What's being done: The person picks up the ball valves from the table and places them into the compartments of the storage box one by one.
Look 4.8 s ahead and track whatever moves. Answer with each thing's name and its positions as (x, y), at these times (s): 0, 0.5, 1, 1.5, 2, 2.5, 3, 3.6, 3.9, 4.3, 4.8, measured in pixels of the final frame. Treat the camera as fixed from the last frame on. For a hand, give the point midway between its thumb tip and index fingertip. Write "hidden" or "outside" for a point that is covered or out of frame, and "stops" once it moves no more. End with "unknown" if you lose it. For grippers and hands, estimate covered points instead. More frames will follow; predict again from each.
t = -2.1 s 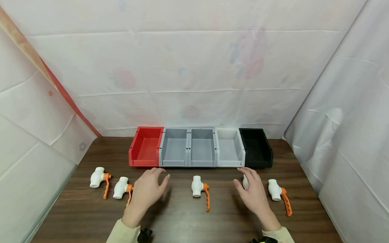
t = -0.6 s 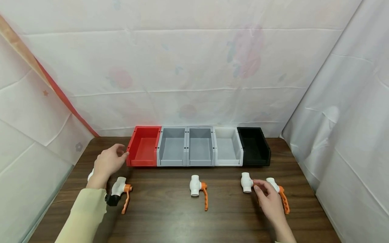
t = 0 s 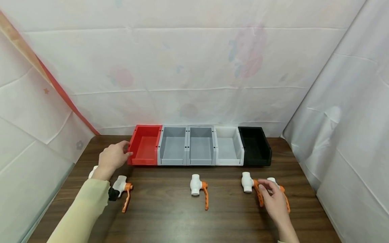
right hand: (256, 183) (267, 182) (275, 182) (277, 185) (276, 184) (269, 186) (268, 189) (267, 188) stops

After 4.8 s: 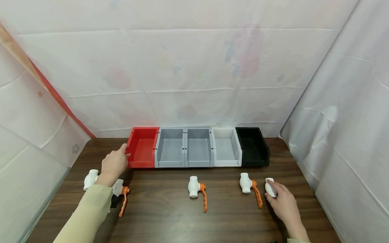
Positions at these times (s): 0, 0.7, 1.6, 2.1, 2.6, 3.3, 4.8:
white ball valve with orange handle: (272, 189) (273, 186) (269, 170) (266, 159) (263, 152) (256, 147) (252, 142)
right hand: (263, 188) (265, 185) (261, 169) (257, 158) (254, 151) (248, 145) (244, 142)

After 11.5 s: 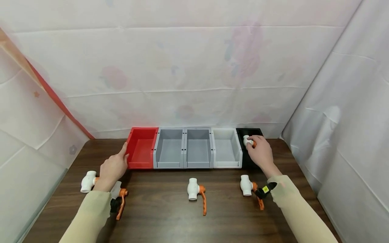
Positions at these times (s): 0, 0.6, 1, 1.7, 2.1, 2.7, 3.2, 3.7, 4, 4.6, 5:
left hand: (121, 150) (120, 149) (121, 150) (120, 149) (119, 152) (118, 156) stops
right hand: (244, 141) (245, 156) (243, 166) (244, 173) (244, 173) (246, 174) (246, 175) (244, 182) (243, 184) (241, 189) (240, 189)

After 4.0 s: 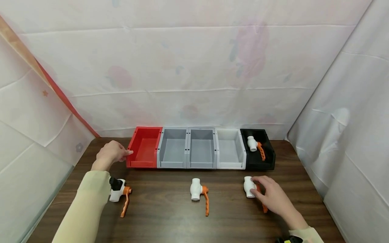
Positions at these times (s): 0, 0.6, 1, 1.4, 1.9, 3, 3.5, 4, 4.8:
white ball valve with orange handle: (251, 188) (251, 188) (250, 188) (250, 187) (249, 187) (249, 187) (249, 188) (250, 187) (248, 179)
right hand: (246, 186) (245, 191) (243, 190) (243, 190) (241, 188) (240, 190) (240, 190) (240, 190) (238, 182)

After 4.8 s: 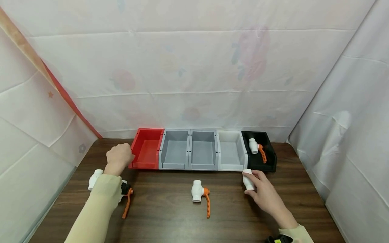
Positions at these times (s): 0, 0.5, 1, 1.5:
white ball valve with orange handle: (249, 181) (248, 176) (245, 169) (240, 159)
right hand: (239, 183) (238, 178) (235, 171) (230, 161)

